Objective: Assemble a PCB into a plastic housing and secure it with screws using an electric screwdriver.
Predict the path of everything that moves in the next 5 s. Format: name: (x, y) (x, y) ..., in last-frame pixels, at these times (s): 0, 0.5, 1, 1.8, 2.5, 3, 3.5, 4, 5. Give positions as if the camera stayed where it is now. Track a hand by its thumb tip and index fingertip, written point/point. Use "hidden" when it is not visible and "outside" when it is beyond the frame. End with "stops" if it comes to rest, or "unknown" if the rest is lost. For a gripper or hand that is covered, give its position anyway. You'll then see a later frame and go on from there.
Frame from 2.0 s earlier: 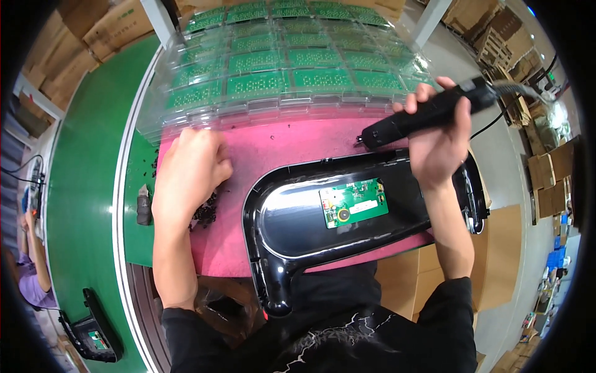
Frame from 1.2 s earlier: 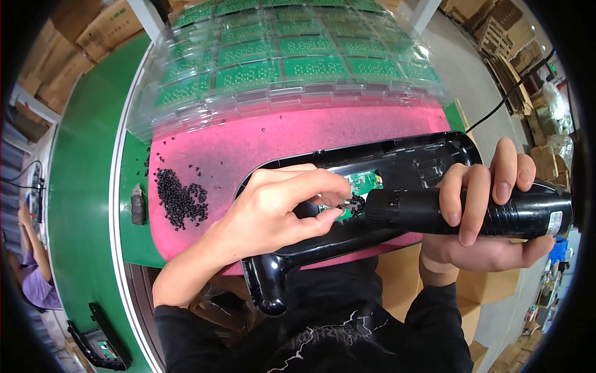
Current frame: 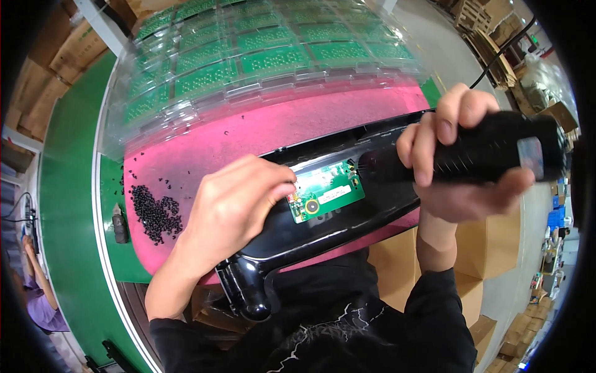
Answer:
black electric screwdriver: (466, 154) (438, 124) (431, 118) (440, 207) (419, 180) (359, 139) (397, 183) (411, 223) (412, 229)
left hand: (290, 187)/(287, 177) (297, 214)/(297, 202) (296, 211)/(296, 197) (305, 211)/(308, 204) (287, 192)/(291, 185) (277, 184)/(269, 186) (289, 203)/(282, 191) (296, 213)/(295, 199) (304, 225)/(294, 213)
right hand: (540, 185)/(463, 105) (495, 139)/(415, 99) (466, 119)/(400, 92) (536, 264)/(519, 191) (515, 260)/(446, 151) (379, 167)/(326, 123) (508, 250)/(413, 141) (513, 301)/(466, 194) (500, 301)/(442, 204)

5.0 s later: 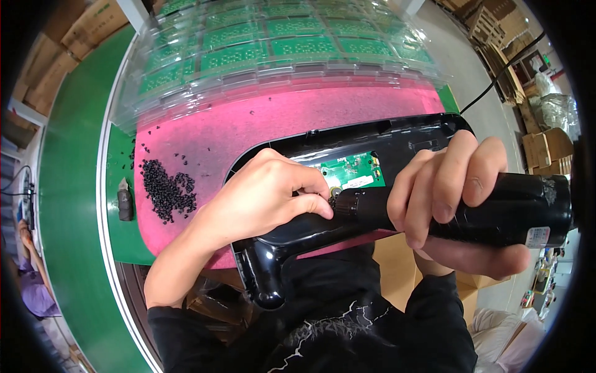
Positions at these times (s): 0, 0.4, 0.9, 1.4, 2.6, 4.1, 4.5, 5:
black electric screwdriver: (452, 210) (454, 213) (460, 217) (454, 184) (456, 214) (454, 211) (462, 225) (488, 203)
left hand: (327, 211)/(317, 198) (326, 218)/(324, 197) (333, 205)/(325, 193) (316, 174)/(307, 176) (327, 204)/(330, 190) (322, 192)/(338, 174) (322, 195)/(335, 177) (329, 234)/(334, 121)
right hand: (524, 275)/(477, 189) (542, 275)/(516, 196) (541, 280)/(527, 204) (514, 265)/(446, 167) (534, 292)/(503, 189) (527, 303)/(498, 190) (525, 312)/(513, 213) (525, 277)/(497, 178)

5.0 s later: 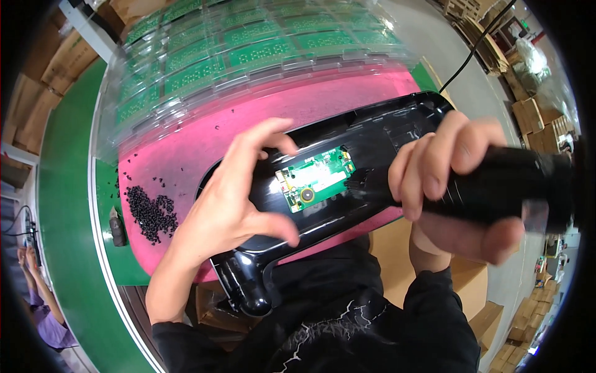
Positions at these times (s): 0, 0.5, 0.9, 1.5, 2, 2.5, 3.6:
black electric screwdriver: (466, 185) (452, 141) (441, 124) (376, 83) stops
black plastic housing with green PCB: (324, 186) (324, 186) (324, 186) (332, 201) (29, 245) (63, 259) hidden
large open cardboard box: (453, 278) (453, 278) (453, 278) (453, 278) (439, 236) (439, 238) (440, 233)
left hand: (301, 238)/(286, 125) (245, 166)/(230, 147) (248, 163)/(247, 132) (258, 185)/(248, 180) (74, 294)/(59, 282) (66, 266)/(56, 267) (178, 172)/(155, 148)
right hand: (516, 271)/(465, 156) (482, 149)/(417, 110) (461, 147)/(390, 106) (509, 139)/(505, 114) (449, 195)/(456, 188) (400, 267)/(410, 258) (393, 251)/(396, 255)

